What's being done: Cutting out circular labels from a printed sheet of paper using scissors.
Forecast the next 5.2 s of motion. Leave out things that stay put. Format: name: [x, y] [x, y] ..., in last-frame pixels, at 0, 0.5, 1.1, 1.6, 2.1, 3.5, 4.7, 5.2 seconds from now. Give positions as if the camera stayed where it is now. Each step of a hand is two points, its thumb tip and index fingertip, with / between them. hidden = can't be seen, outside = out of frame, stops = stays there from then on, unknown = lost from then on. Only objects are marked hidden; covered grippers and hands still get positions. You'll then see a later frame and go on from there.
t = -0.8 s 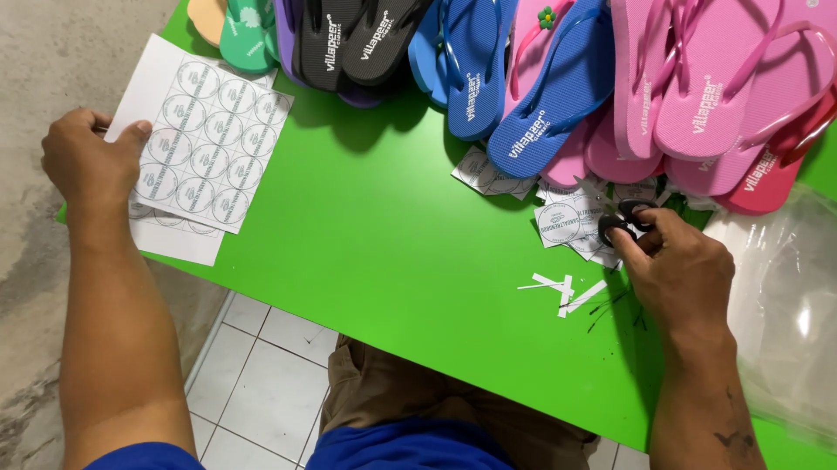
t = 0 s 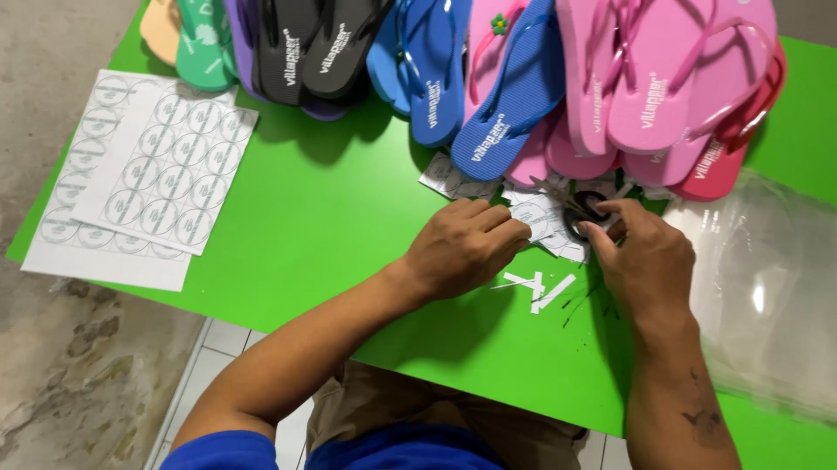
black-handled scissors: [578, 209] [583, 207] [590, 206] [599, 205] stops
crumpled white tissue: hidden hidden hidden hidden hidden [647, 209] [548, 222] [772, 222]
left hand: [525, 236]/[515, 237] [550, 270]/[545, 223] [527, 226]/[527, 210] [507, 187]/[519, 183] [513, 190]/[524, 188] [565, 330]/[587, 284] [543, 239]/[547, 204] [549, 303]/[561, 273]
right hand: [583, 229]/[602, 209] [571, 224]/[596, 207] [572, 222]/[606, 203] [509, 252]/[509, 248] [668, 213]/[671, 212] [643, 217]/[671, 214] [550, 226]/[564, 210] [756, 192]/[775, 209]

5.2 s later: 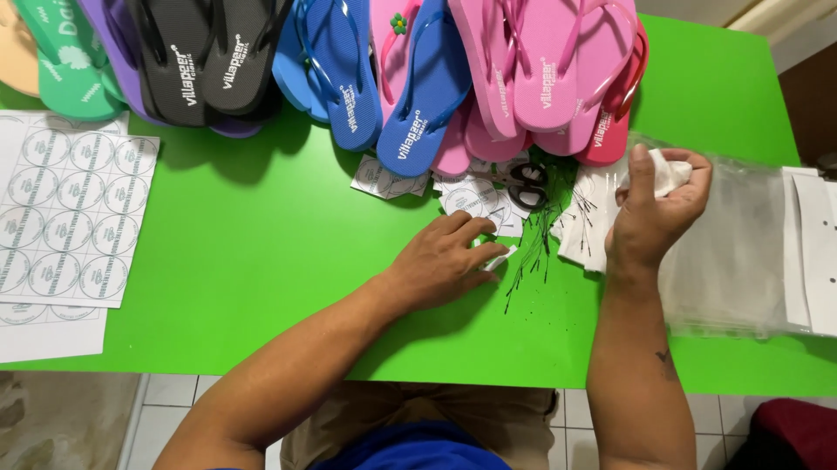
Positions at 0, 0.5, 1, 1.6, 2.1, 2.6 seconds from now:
crumpled white tissue: [663, 174] [615, 178] [636, 176] [613, 186] [619, 174] [555, 268]
left hand: [496, 280]/[501, 250] [493, 233]/[493, 214] [494, 220]/[488, 219] [497, 224]/[495, 224] [493, 213]/[489, 214] [495, 162]/[476, 146]
right hand: [647, 149]/[663, 162] [637, 166]/[606, 167] [629, 152]/[616, 150] [583, 162]/[607, 150] [612, 168]/[614, 142] [538, 255]/[543, 245]

